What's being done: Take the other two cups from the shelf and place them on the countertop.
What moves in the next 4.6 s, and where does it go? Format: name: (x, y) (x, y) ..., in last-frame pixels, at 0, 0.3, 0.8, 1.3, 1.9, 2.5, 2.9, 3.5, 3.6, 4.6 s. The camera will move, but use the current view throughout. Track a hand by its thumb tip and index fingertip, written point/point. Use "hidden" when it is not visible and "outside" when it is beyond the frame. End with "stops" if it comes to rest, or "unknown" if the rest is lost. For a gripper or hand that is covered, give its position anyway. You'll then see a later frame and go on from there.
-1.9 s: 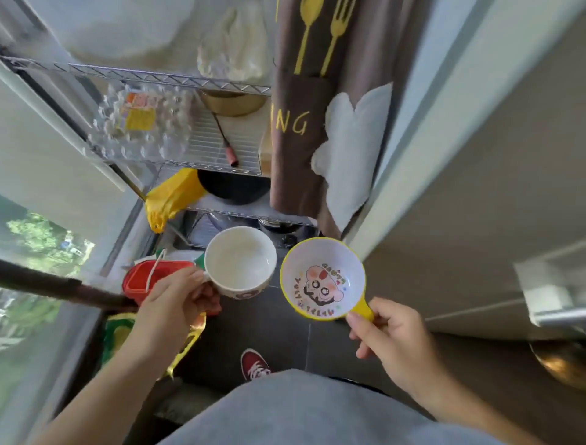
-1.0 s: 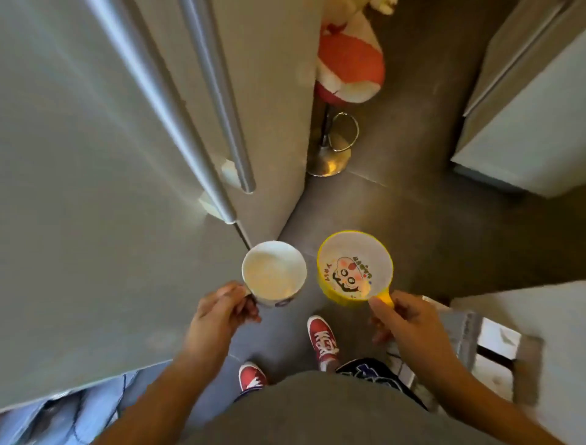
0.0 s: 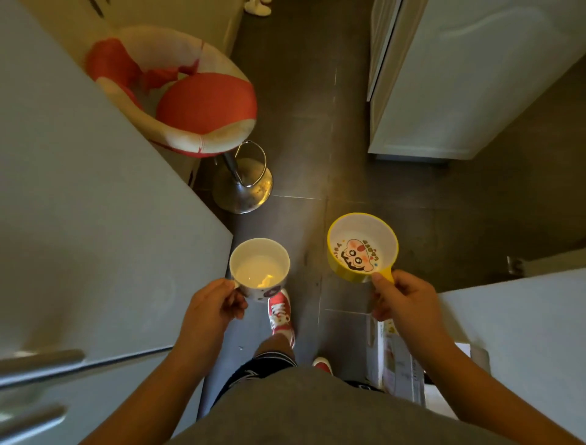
white ceramic mug: (260, 267) (279, 182) (409, 99) (500, 51) outside outside outside outside outside outside
yellow cartoon cup with handle: (363, 246) (373, 182) (472, 170) (564, 105) outside outside outside outside outside outside
left hand: (232, 279)/(245, 294) (254, 189)/(261, 198) (382, 102)/(380, 103) (473, 49)/(475, 52) (563, 7)/(565, 5) outside outside outside outside outside
right hand: (374, 275)/(371, 290) (380, 207)/(376, 220) (468, 191)/(459, 199) (557, 124)/(550, 128) outside outside outside outside outside outside

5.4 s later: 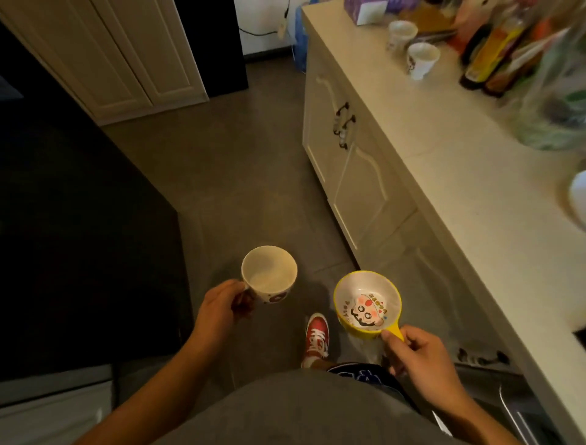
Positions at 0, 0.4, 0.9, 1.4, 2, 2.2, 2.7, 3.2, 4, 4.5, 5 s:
white ceramic mug: (269, 273) (235, 220) (217, 128) (275, 62) (331, 26) (347, 27) (363, 42) (367, 54) stops
yellow cartoon cup with handle: (367, 303) (323, 199) (301, 128) (335, 73) (371, 40) (378, 42) (384, 48) (393, 50) (389, 61) stops
left hand: (239, 282)/(255, 297) (209, 230)/(228, 235) (192, 129)/(201, 132) (258, 56)/(264, 62) (316, 12)/(314, 20) (332, 16)/(328, 9) (351, 29)/(345, 20) (353, 37)/(351, 40) (353, 37)/(353, 34) (340, 48)/(352, 39) (336, 51)/(348, 42)
right hand: (384, 332)/(392, 355) (339, 215)/(346, 226) (309, 140)/(311, 149) (340, 83)/(337, 88) (370, 50)/(366, 54) (372, 53)/(365, 56) (372, 59)/(361, 63) (382, 59)/(373, 64) (377, 71)/(369, 76) (370, 73)/(365, 80) (370, 70)/(370, 78)

